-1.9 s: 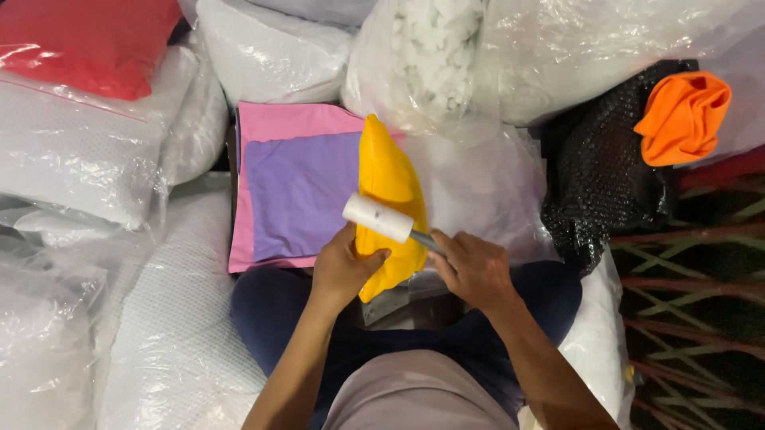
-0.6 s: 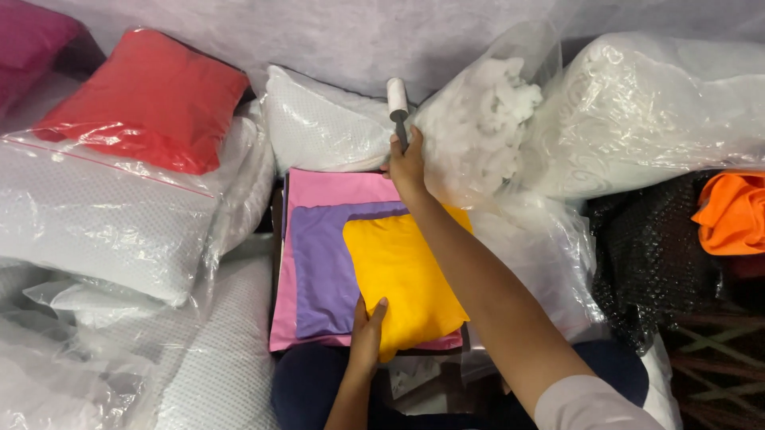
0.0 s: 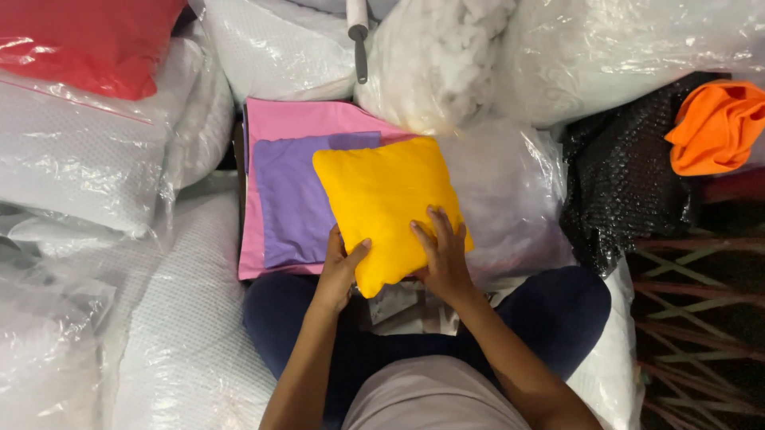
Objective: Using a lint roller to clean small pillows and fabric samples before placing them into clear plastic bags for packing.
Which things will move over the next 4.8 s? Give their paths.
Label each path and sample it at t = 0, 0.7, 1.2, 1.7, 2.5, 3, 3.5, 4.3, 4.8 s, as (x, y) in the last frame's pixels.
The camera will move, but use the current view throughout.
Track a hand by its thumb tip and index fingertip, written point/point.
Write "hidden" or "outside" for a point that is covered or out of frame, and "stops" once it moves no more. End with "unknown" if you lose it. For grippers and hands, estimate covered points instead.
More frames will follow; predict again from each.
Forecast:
small yellow pillow: (390, 210) (408, 207) (390, 204) (370, 212) (380, 217) (375, 218) (375, 218) (374, 220) (391, 210)
clear plastic zip bag: (502, 197) (502, 197) (502, 197) (502, 197) (497, 200) (513, 200) (484, 231) (289, 193) (317, 166)
left hand: (367, 235)/(348, 218) (396, 249)/(370, 240) (389, 254)/(378, 243) (403, 258)/(398, 246) (434, 289)/(428, 271) (489, 250)/(494, 226) (404, 243)/(411, 233) (297, 249)/(276, 240) (298, 229)/(273, 203)
right hand: (400, 265)/(409, 220) (455, 242)/(462, 209) (458, 221)/(472, 202) (534, 236)/(546, 231) (561, 209)/(570, 204) (573, 197)/(579, 197) (504, 247)/(531, 214) (421, 216)/(436, 205) (441, 197)/(442, 193)

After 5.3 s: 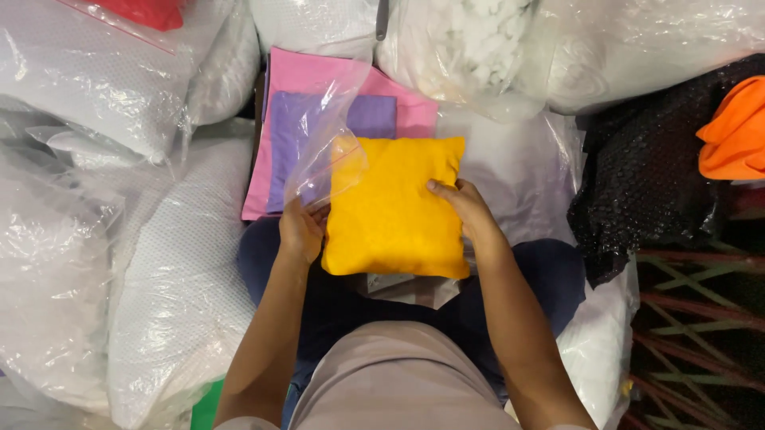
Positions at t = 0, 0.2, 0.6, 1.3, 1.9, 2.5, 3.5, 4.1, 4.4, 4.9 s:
small yellow pillow: (394, 207) (390, 217) (384, 213) (388, 212) (395, 212) (399, 209) (415, 212) (388, 259) (401, 249) (413, 229)
clear plastic zip bag: (327, 141) (335, 138) (346, 137) (358, 133) (358, 140) (357, 127) (326, 136) (378, 172) (362, 161) (367, 170)
left hand: (293, 195)/(322, 192) (297, 183)/(332, 184) (321, 185)/(345, 175) (360, 193)/(371, 174) (336, 192)/(352, 173) (350, 193)/(349, 169) (311, 181)/(283, 138) (349, 163)/(339, 158) (353, 179)/(351, 167) (405, 229)/(402, 192)
right hand: (417, 181)/(437, 179) (408, 199)/(429, 177) (417, 203)/(430, 186) (387, 213)/(401, 182) (378, 214)/(410, 178) (382, 218)/(401, 185) (427, 218)/(434, 188) (403, 249)/(386, 228) (403, 222)/(392, 201) (405, 198)/(424, 202)

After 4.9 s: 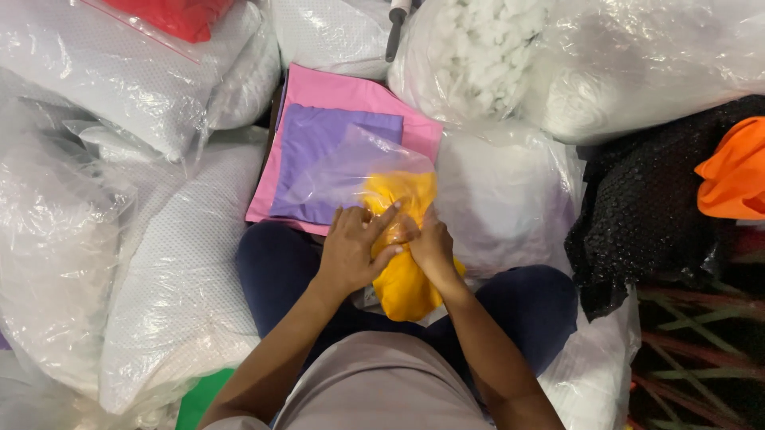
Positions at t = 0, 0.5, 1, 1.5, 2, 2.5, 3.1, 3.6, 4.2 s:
small yellow pillow: (405, 242) (387, 247) (373, 249) (355, 226) (350, 213) (354, 211) (375, 180) (378, 170) (378, 177)
clear plastic zip bag: (365, 182) (364, 180) (363, 201) (331, 175) (315, 173) (323, 174) (361, 158) (373, 170) (378, 181)
left hand: (393, 239)/(393, 204) (375, 224)/(352, 196) (362, 222)/(353, 213) (338, 202)/(321, 191) (341, 195)/(303, 185) (343, 204)/(297, 191) (391, 228)/(369, 193) (389, 240)/(383, 210) (373, 219)/(392, 215)
right hand: (399, 211)/(420, 217) (374, 226)/(395, 206) (360, 240)/(382, 216) (355, 262)/(400, 203) (380, 235)/(382, 223) (351, 242)/(370, 215) (388, 227)/(399, 218) (378, 219)/(401, 195) (407, 202)/(414, 185)

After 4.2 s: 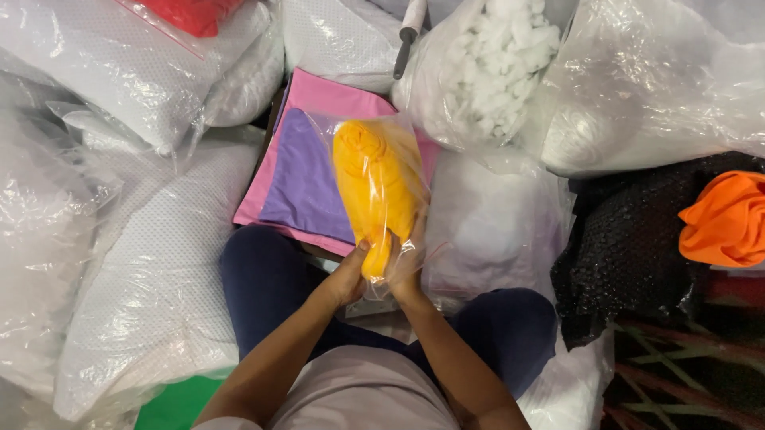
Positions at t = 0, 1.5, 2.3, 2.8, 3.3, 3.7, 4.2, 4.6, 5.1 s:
small yellow pillow: (378, 191) (366, 204) (356, 202) (365, 191) (354, 187) (356, 194) (364, 193) (353, 190) (372, 198)
clear plastic zip bag: (378, 195) (370, 216) (362, 219) (374, 201) (362, 193) (360, 199) (366, 204) (354, 201) (374, 206)
left hand: (370, 233)/(387, 229) (338, 206)/(343, 187) (330, 195)/(351, 186) (317, 192)/(346, 173) (308, 174)/(341, 157) (301, 168)/(330, 151) (343, 183)/(349, 161) (284, 165)/(327, 149) (309, 173)/(345, 167)
right hand: (406, 219)/(413, 202) (353, 245)/(382, 204) (382, 250)/(382, 220) (384, 210)/(379, 189) (371, 198)/(363, 167) (352, 201)/(345, 173) (336, 203)/(331, 157) (333, 219)/(308, 181) (345, 210)/(319, 169)

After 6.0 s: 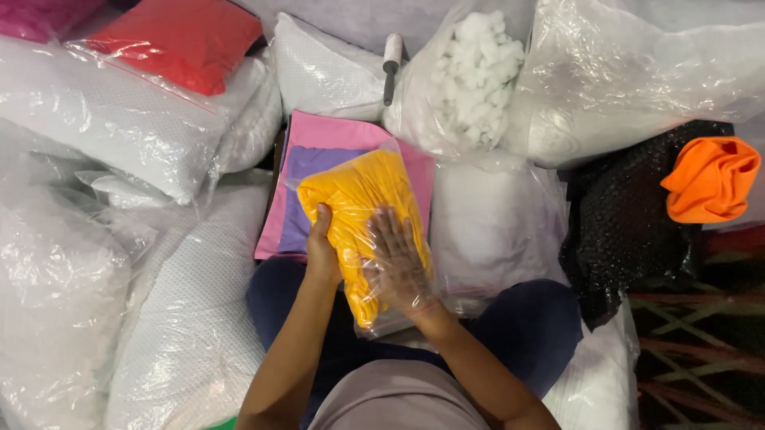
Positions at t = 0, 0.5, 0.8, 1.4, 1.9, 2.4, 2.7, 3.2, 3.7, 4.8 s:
small yellow pillow: (367, 229) (347, 228) (360, 227) (363, 225) (358, 216) (354, 211) (366, 189) (357, 210) (362, 211) (372, 213)
clear plastic zip bag: (371, 236) (355, 238) (364, 233) (370, 232) (368, 221) (356, 219) (367, 196) (360, 215) (365, 216) (373, 217)
left hand: (328, 201)/(341, 188) (270, 221)/(332, 194) (275, 212)/(335, 186) (286, 202)/(341, 178) (296, 209)/(331, 182) (317, 191)/(331, 180) (311, 188)/(344, 178) (319, 220)/(337, 209) (318, 224)/(347, 226) (340, 247)/(316, 222)
right hand: (367, 260)/(369, 219) (371, 249)/(372, 216) (361, 254)/(381, 194) (365, 252)/(375, 194) (363, 215)/(366, 210) (356, 277)/(364, 243) (357, 260)/(357, 225) (391, 262)/(405, 248) (420, 247)/(428, 230) (423, 235)/(436, 216)

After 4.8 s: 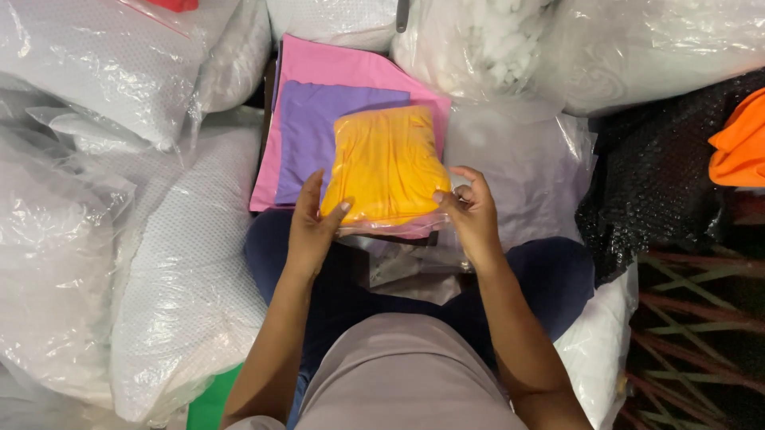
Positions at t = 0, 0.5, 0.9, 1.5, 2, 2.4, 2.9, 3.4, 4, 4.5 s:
small yellow pillow: (384, 167) (400, 181) (404, 204) (404, 206) (405, 208) (405, 208) (405, 208) (404, 210) (398, 207) (390, 207)
clear plastic zip bag: (385, 172) (400, 179) (402, 199) (400, 200) (401, 204) (401, 203) (402, 203) (400, 205) (398, 201) (391, 203)
left hand: (349, 206)/(320, 175) (343, 190)/(338, 174) (332, 165)/(336, 169) (327, 175)/(334, 176) (331, 176)/(336, 178) (337, 177)/(338, 178) (333, 178)/(336, 180) (334, 177)/(336, 179) (333, 174)/(346, 177) (318, 165)/(327, 166)
right hand: (439, 194)/(454, 172) (459, 166)/(471, 140) (380, 191)/(388, 156) (367, 179)/(369, 152) (367, 191)/(372, 166) (365, 191)/(356, 171) (371, 187)/(363, 162) (379, 198)/(377, 170) (456, 149)/(458, 142) (465, 175)/(462, 171)

